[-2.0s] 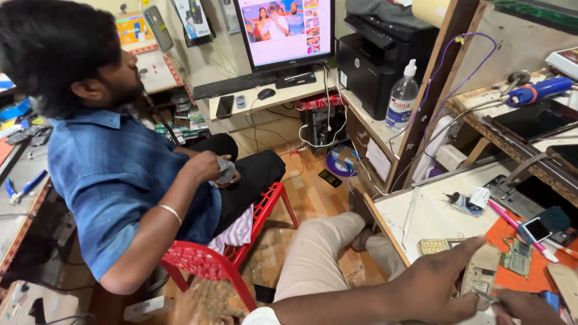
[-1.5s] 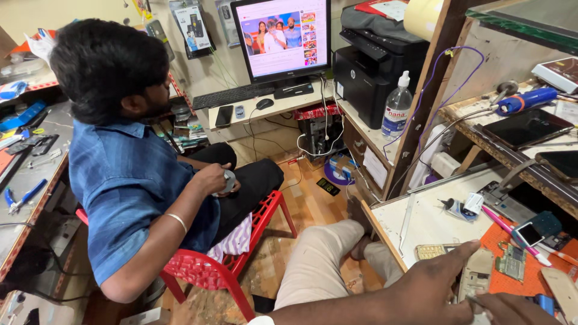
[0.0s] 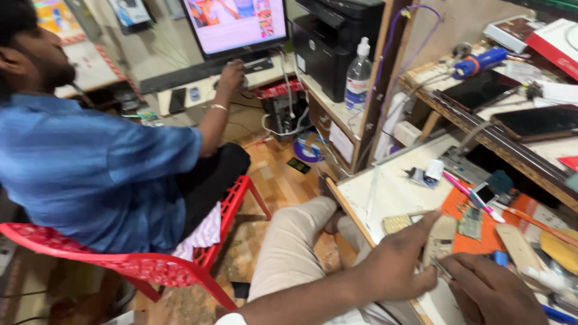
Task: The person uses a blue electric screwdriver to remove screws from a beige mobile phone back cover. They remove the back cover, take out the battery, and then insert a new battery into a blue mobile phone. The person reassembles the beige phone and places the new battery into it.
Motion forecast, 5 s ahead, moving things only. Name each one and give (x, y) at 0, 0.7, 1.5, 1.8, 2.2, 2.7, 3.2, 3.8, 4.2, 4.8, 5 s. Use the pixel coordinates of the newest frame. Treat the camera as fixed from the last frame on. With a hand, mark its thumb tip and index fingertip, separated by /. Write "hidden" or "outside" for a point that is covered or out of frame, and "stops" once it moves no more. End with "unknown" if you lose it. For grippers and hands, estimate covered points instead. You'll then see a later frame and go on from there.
black phone battery: hidden (444, 262) (444, 262) (441, 265) (466, 264) (469, 261) hidden hidden hidden hidden hidden
left hand: (433, 271)/(431, 211) (434, 273)/(435, 207) (432, 275)/(434, 209) (432, 276)/(434, 210) (433, 275)/(433, 210) (434, 273)/(433, 208) (436, 277)/(427, 207) (257, 179)/(239, 162) (271, 191)/(262, 177) (265, 179)/(256, 170) (259, 183)/(255, 177)
right hand: (456, 285)/(445, 259) (450, 278)/(456, 259) (449, 276)/(452, 256) (448, 280)/(451, 259) (468, 270)/(481, 260) (465, 266)/(477, 248) (454, 285)/(458, 259) (455, 279)/(457, 256) (452, 274)/(458, 255) (452, 273)/(460, 255) (447, 274)/(454, 255)

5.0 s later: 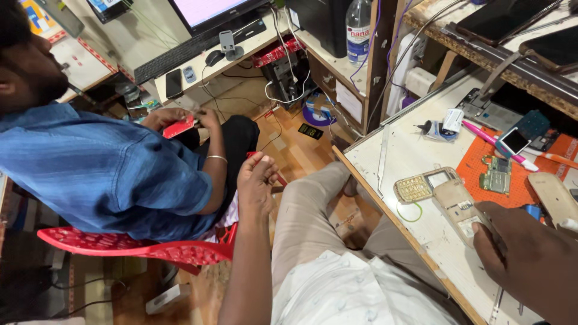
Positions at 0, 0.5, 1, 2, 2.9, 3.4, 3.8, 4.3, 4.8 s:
blue keypad phone with beige back: (459, 209) (460, 208) (467, 206) (452, 224) (454, 208) (457, 210) (463, 210) (466, 216) (471, 219)
red phone battery: hidden hidden (301, 129) (454, 240) (540, 205) (514, 214) (475, 232) (473, 232) (476, 238)
left hand: (264, 158)/(261, 152) (255, 154)/(256, 152) (284, 137)/(256, 110) (459, 239)/(457, 243) (453, 242)/(445, 166) (457, 243)/(449, 166) (458, 249)/(460, 172) (454, 254)/(467, 181) (457, 257)/(472, 187)
right hand: (473, 229)/(481, 209) (478, 229)/(488, 209) (495, 226)/(505, 201) (464, 260)/(463, 227) (564, 214)/(550, 191) (523, 238)/(521, 214) (479, 270)/(476, 230) (473, 262)/(483, 235) (474, 266)/(482, 238)

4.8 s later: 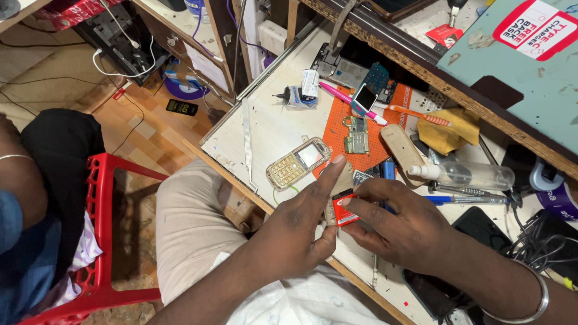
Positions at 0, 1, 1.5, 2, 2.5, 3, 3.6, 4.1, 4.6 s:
blue keypad phone with beige back: (340, 190) (342, 192) (340, 193) (343, 194) (356, 204) (376, 198) (370, 199) (375, 185) (371, 182)
red phone battery: (347, 209) (345, 211) (347, 208) (348, 213) (363, 200) hidden hidden hidden hidden
left hand: (334, 230)/(335, 157) (334, 235)/(337, 159) (335, 234)/(335, 159) (334, 238)/(331, 151) (354, 237)/(359, 186) (365, 192)/(394, 170) (353, 194)/(382, 178) (365, 173)/(381, 167) (364, 169)/(379, 165)
right hand: (350, 231)/(351, 204) (347, 234)/(348, 197) (350, 232)/(348, 199) (341, 237)/(348, 178) (372, 218)/(352, 179) (409, 183)/(357, 187) (402, 176)/(347, 196) (411, 163)/(355, 174) (394, 168)/(352, 177)

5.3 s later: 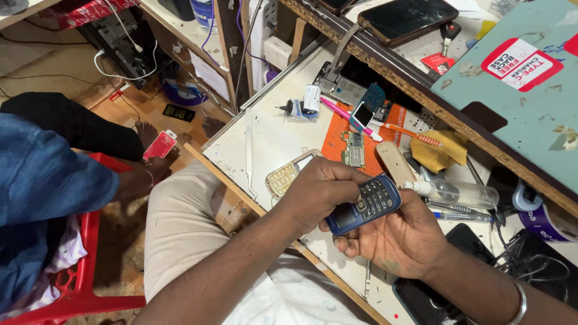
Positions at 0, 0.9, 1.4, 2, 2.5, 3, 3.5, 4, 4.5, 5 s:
left hand: (354, 193)/(376, 186) (355, 192)/(376, 185) (356, 192)/(376, 185) (356, 192)/(377, 186) (355, 193)/(376, 186) (355, 191)/(377, 184) (355, 192)/(377, 185) (354, 193)/(377, 186) (355, 195)/(378, 185) (368, 239)/(378, 169)
right hand: (394, 187)/(342, 198) (391, 189)/(343, 201) (395, 188)/(342, 197) (394, 189)/(342, 197) (391, 187)/(342, 199) (392, 186)/(340, 195) (393, 187)/(341, 196) (392, 188)/(340, 195) (393, 188)/(343, 198) (395, 192)/(357, 187)

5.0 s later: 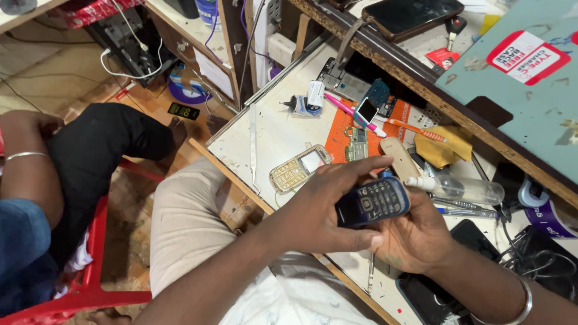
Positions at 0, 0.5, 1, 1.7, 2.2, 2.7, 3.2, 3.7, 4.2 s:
blue keypad phone with beige back: (372, 202) (364, 205) (355, 202) (352, 194) (354, 187) (342, 196) (327, 190) (318, 191) (331, 197)
left hand: (371, 236)/(382, 165) (352, 237)/(375, 183) (342, 225)/(364, 166) (356, 209)/(347, 149) (351, 231)/(351, 145) (349, 240)/(342, 153) (329, 236)/(309, 139) (321, 232)/(325, 150) (328, 220)/(330, 161)
right hand: (400, 189)/(362, 184) (397, 175)/(363, 171) (359, 205)/(363, 152) (362, 202)/(355, 187) (364, 192)/(357, 181) (351, 210)/(341, 186) (341, 239)/(338, 184) (332, 239)/(335, 197) (327, 252)/(343, 210)

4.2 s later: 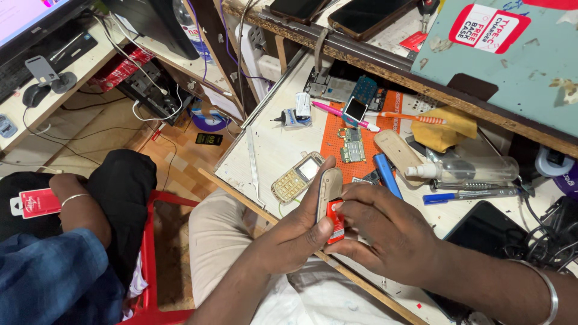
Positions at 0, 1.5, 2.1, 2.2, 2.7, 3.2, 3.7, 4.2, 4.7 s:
red phone battery: (335, 221) (332, 232) (332, 231) (332, 230) (334, 229) (334, 220) (334, 215) (339, 215) (345, 210)
left hand: (324, 221)/(326, 164) (309, 220)/(332, 168) (311, 223)/(334, 169) (313, 221)/(335, 168) (317, 224)/(335, 173) (327, 211)/(338, 170) (325, 204)/(347, 186) (328, 204)/(350, 190) (322, 188)/(358, 189)
right hand: (335, 253)/(342, 210) (330, 258)/(346, 213) (327, 258)/(344, 214) (329, 256)/(346, 215) (331, 253)/(347, 210) (329, 247)/(343, 197) (329, 246)/(339, 205) (333, 242)/(343, 183) (337, 235)/(350, 169)

